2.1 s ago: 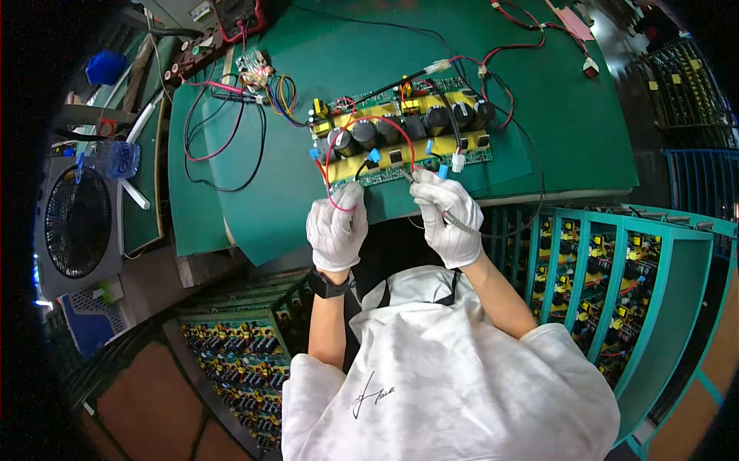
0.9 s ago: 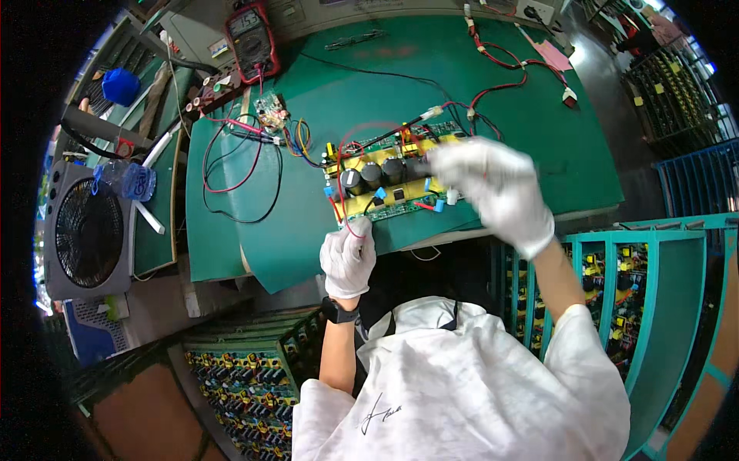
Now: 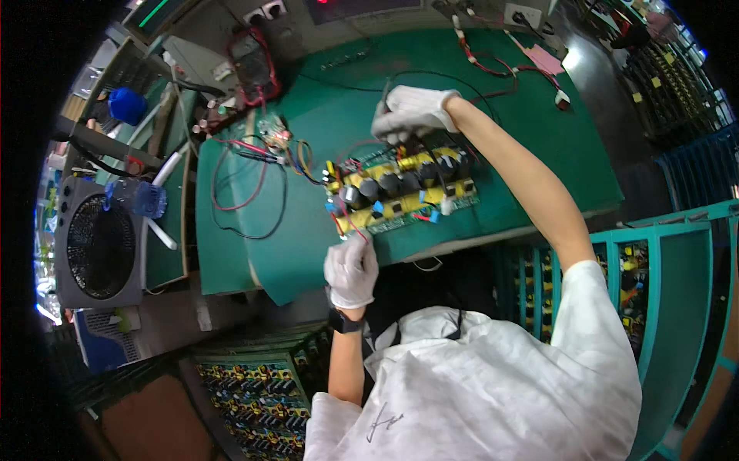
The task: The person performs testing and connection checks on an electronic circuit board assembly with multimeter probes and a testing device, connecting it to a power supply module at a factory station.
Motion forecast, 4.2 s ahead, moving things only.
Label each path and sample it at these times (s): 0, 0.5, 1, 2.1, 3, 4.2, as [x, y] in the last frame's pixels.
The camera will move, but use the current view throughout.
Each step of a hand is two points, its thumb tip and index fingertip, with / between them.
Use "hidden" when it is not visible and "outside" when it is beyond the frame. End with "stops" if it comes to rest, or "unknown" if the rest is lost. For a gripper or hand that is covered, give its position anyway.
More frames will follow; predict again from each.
grey test probe: [385, 101] [401, 124] [382, 117] [380, 132] [381, 89] [585, 163]
red ground lead with clip: [344, 164] [351, 181] [350, 169] [345, 175] [314, 153] [544, 148]
left hand: [364, 240]/[365, 235] [384, 250]/[381, 245] [377, 242]/[376, 238] [379, 247]/[378, 238] [359, 241]/[354, 241] [512, 258]/[512, 228]
right hand: [376, 134]/[387, 139] [391, 143]/[402, 150] [371, 145]/[373, 144] [368, 146]/[376, 151] [354, 116]/[360, 124] [564, 113]/[557, 101]

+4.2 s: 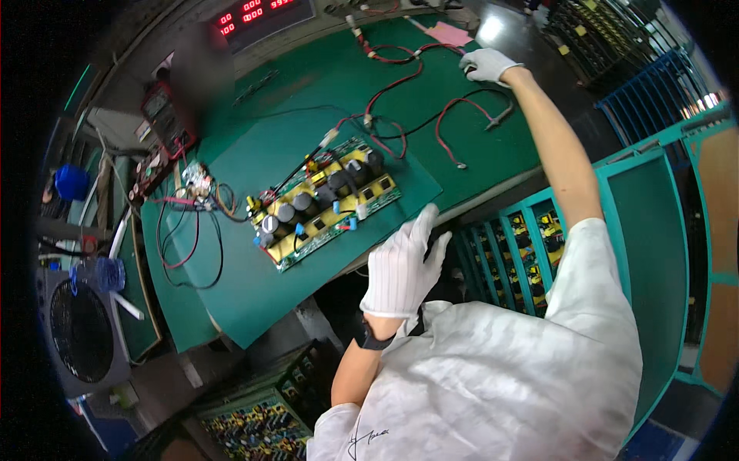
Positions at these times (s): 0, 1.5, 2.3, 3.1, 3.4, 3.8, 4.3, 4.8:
test harness with white socket: [334, 133] [355, 129] [376, 196] [372, 188] [364, 180] [392, 134] [391, 143] [394, 154]
black board cable with white plug: [361, 212] [361, 212] hidden hidden hidden [371, 143] [376, 145] [379, 157]
black board cable with white plug: [326, 141] [293, 170] hidden [310, 227] hidden hidden hidden hidden
left hand: [441, 237]/[430, 208] [291, 178]/[290, 164] [276, 253]/[275, 249] [288, 229]/[286, 213] [343, 170]/[351, 132] [362, 152]/[365, 139] [363, 154]/[371, 138] [366, 163]/[374, 149]
right hand: [471, 75]/[462, 65] [361, 139]/[358, 128] [383, 205]/[374, 194] [377, 197]/[366, 184] [370, 193]/[356, 174] [395, 147]/[392, 125] [394, 153]/[397, 136] [396, 152]/[403, 156]

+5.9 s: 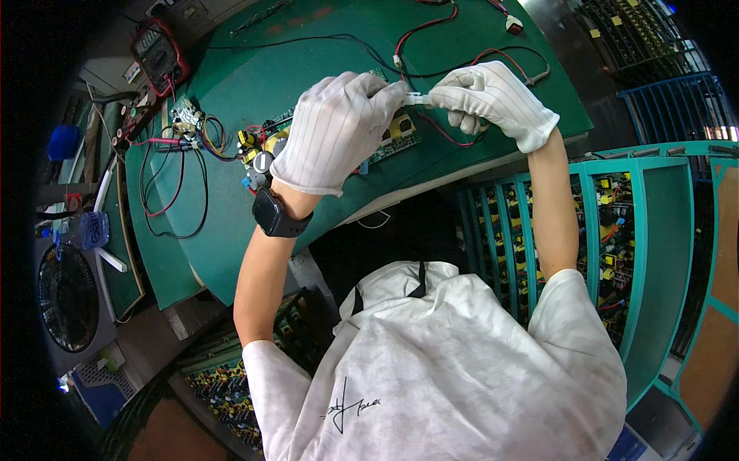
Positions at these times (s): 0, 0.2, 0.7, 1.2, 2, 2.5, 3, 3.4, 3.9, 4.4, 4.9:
test harness with white socket: [425, 99] [425, 100] [425, 105] [425, 106] [421, 109] [422, 109] [428, 102] [442, 103] [447, 91] [445, 80] [445, 80]
black board cable with white plug: [412, 99] [412, 100] [415, 105] [415, 106] [414, 109] [413, 109] [418, 102] [429, 103] [433, 91] [434, 79] [434, 79]
black board cable with white plug: hidden hidden hidden hidden hidden hidden [339, 91] [253, 215] [259, 217] [266, 220] [266, 220]
left hand: [384, 105]/[396, 91] [385, 106]/[396, 92] [394, 110]/[407, 94] [392, 110]/[403, 96] [396, 119]/[407, 98] [389, 113]/[394, 89] [303, 112]/[308, 96] [236, 204]/[260, 168] [251, 200]/[272, 174] [257, 116]/[261, 97] [233, 166]/[223, 144]
right hand: [433, 94]/[437, 105] [433, 97]/[436, 108] [435, 100]/[438, 112] [433, 100]/[436, 113] [426, 106]/[424, 112] [424, 107]/[426, 113] [434, 99]/[429, 99] [453, 103]/[438, 100] [479, 95]/[468, 81] [519, 117]/[514, 107] [446, 156]/[439, 147]

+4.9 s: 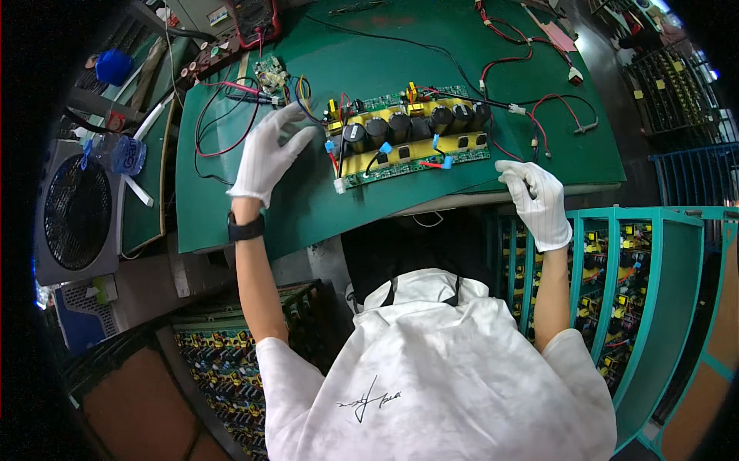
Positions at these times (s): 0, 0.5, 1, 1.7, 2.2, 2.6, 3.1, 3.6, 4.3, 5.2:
multicoloured wire harness: [303, 95] [300, 94] [304, 93] [346, 65] [351, 66] [356, 70] [357, 74] stops
left hand: [311, 131]/[305, 108] [316, 118]/[317, 110] [328, 45]/[318, 21] [338, 62]/[338, 51] [338, 64]/[340, 52] [341, 70]/[345, 53] [344, 72]/[350, 57] [344, 74]/[350, 60] [348, 78]/[347, 70] unknown
right hand: [510, 173]/[505, 165] [516, 205]/[512, 200] [403, 83]/[406, 77] [407, 104]/[399, 98] [405, 100]/[406, 90] [405, 101]/[407, 93] [405, 98]/[408, 90] [403, 102]/[405, 96] [403, 101]/[403, 94] [404, 100]/[408, 97]

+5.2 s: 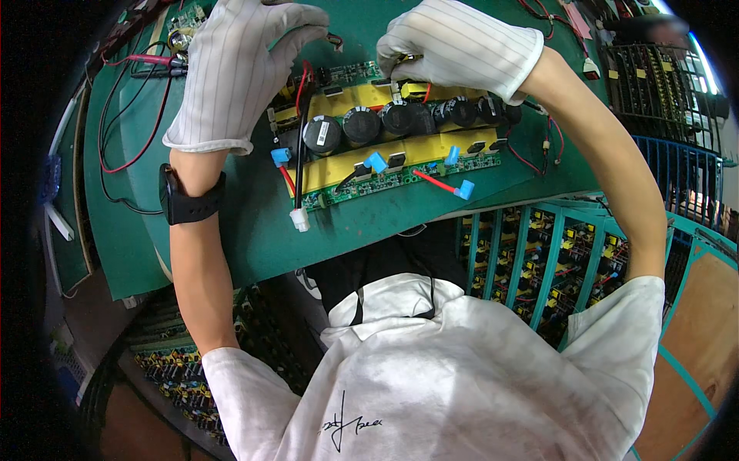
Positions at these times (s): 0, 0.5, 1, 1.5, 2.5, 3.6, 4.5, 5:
multicoloured wire harness: [335, 37] [335, 38] [383, 67] [229, 61] [242, 62] [220, 49] [219, 48] [327, 25]
right hand: [397, 71]/[402, 66] [398, 69]/[402, 64] [624, 93]/[617, 76] [589, 148]/[587, 133] [568, 154]/[565, 141] [524, 160]/[497, 153] [520, 160]/[492, 163] [465, 191]/[491, 174]

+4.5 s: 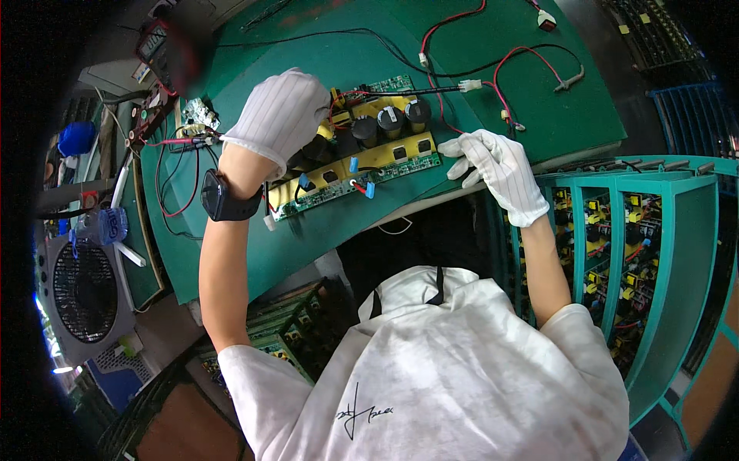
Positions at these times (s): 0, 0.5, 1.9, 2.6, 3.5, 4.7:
grey test probe: [569, 82] [569, 82] [569, 82] [580, 104] [473, 177] [445, 184]
red ground lead with clip: [498, 68] [498, 68] [508, 58] [525, 118] [365, 104] [371, 132]
multicoloured wire harness: [215, 134] [265, 100] stops
left hand: [319, 108]/[310, 108] [323, 143]/[296, 66] [515, 116]/[489, 111] [536, 199]/[530, 185] [370, 202]/[387, 182] [384, 206]/[386, 181]
right hand: [462, 139]/[448, 151] [429, 183]/[444, 161] [551, 17]/[565, 23] [585, 83]/[574, 84] [432, 172]/[444, 161] [425, 177]/[421, 174]

